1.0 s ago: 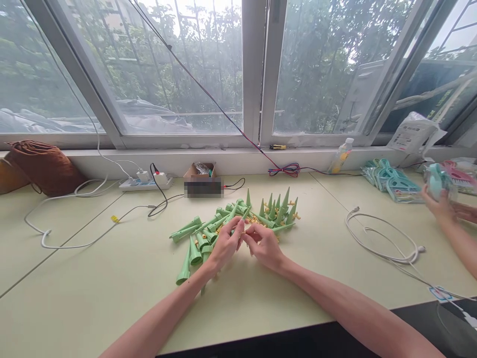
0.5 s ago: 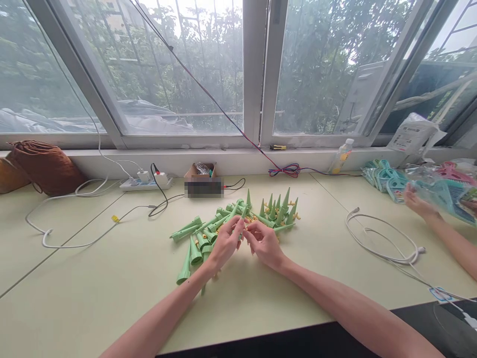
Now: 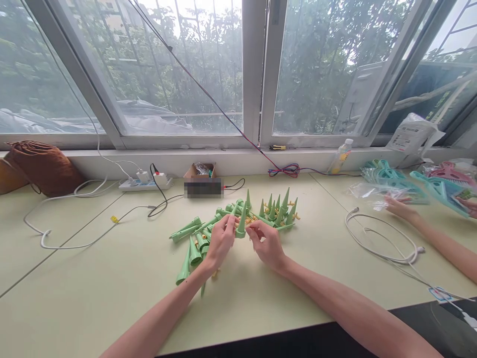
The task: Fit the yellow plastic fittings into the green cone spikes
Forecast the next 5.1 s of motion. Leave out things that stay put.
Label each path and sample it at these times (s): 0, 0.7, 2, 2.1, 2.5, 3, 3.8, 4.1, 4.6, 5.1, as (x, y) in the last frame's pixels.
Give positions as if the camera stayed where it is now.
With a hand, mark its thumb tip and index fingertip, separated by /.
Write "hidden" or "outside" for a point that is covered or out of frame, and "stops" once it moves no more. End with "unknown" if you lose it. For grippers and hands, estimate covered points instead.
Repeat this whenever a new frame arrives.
green cone spike: (241, 225) (239, 227) (242, 228) (242, 228) (243, 228) (243, 230) (246, 235) (246, 234) (245, 233) (245, 231)
left hand: (236, 215)/(238, 226) (242, 216)/(238, 231) (244, 219)/(247, 226) (245, 219)/(247, 226) (246, 220)/(248, 228) (246, 221)/(248, 225) (248, 226)/(246, 220) (248, 225)/(246, 222) (246, 224)/(244, 220) (240, 217)/(240, 221)

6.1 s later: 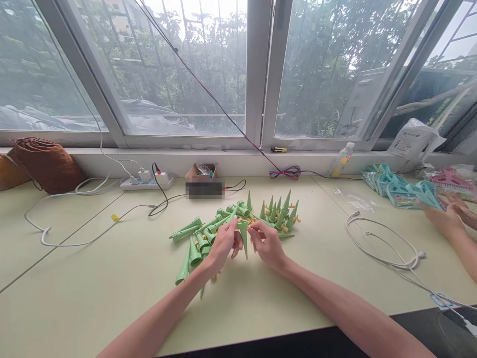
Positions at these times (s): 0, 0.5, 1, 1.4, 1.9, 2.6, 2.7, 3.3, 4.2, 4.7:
green cone spike: (244, 235) (244, 235) (247, 231) (246, 230) (246, 231) (245, 227) (246, 226) (251, 231) stops
left hand: (240, 217)/(238, 233) (240, 216)/(242, 229) (242, 217)/(243, 230) (243, 218)/(242, 230) (243, 219)/(245, 233) (244, 220)/(246, 229) (245, 221)/(249, 228) (252, 228)/(255, 223) (254, 232)/(252, 221) (255, 232)/(250, 218)

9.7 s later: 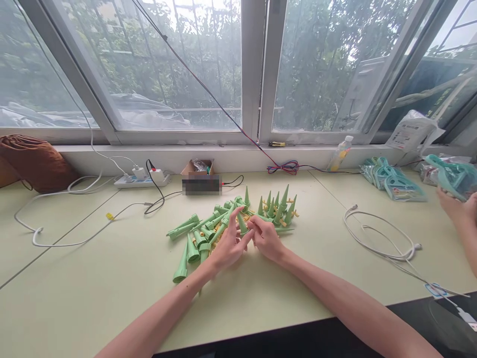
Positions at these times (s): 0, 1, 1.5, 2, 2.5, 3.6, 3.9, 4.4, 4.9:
left hand: (254, 232)/(246, 208) (250, 225)/(247, 226) (251, 226)/(248, 225) (252, 227)/(249, 226) (250, 225)/(246, 227) (250, 227)/(250, 222) (251, 228)/(249, 225) stops

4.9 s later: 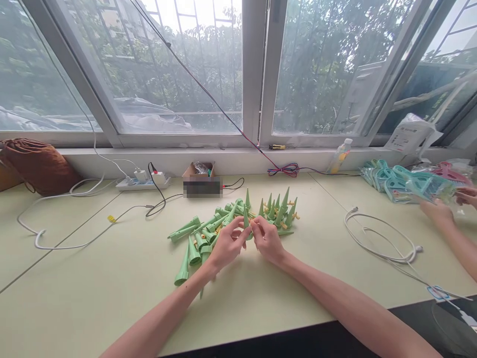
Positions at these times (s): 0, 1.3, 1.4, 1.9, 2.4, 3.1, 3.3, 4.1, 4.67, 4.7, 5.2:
left hand: (252, 229)/(249, 228) (253, 228)/(249, 229) (251, 228)/(251, 227) (248, 224)/(252, 223) (247, 219)/(243, 244) (247, 221)/(246, 238) (247, 222)/(247, 237) stops

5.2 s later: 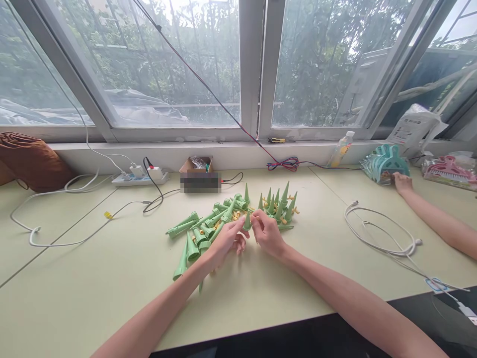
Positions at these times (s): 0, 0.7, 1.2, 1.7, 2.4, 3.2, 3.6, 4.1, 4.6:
green cone spike: (247, 222) (248, 222) (250, 225) (254, 229) (252, 231) (250, 229) stops
left hand: (248, 218)/(249, 232) (248, 218)/(249, 235) (249, 218)/(252, 231) (252, 225)/(248, 228) (252, 225)/(245, 221) (252, 226)/(247, 218) stops

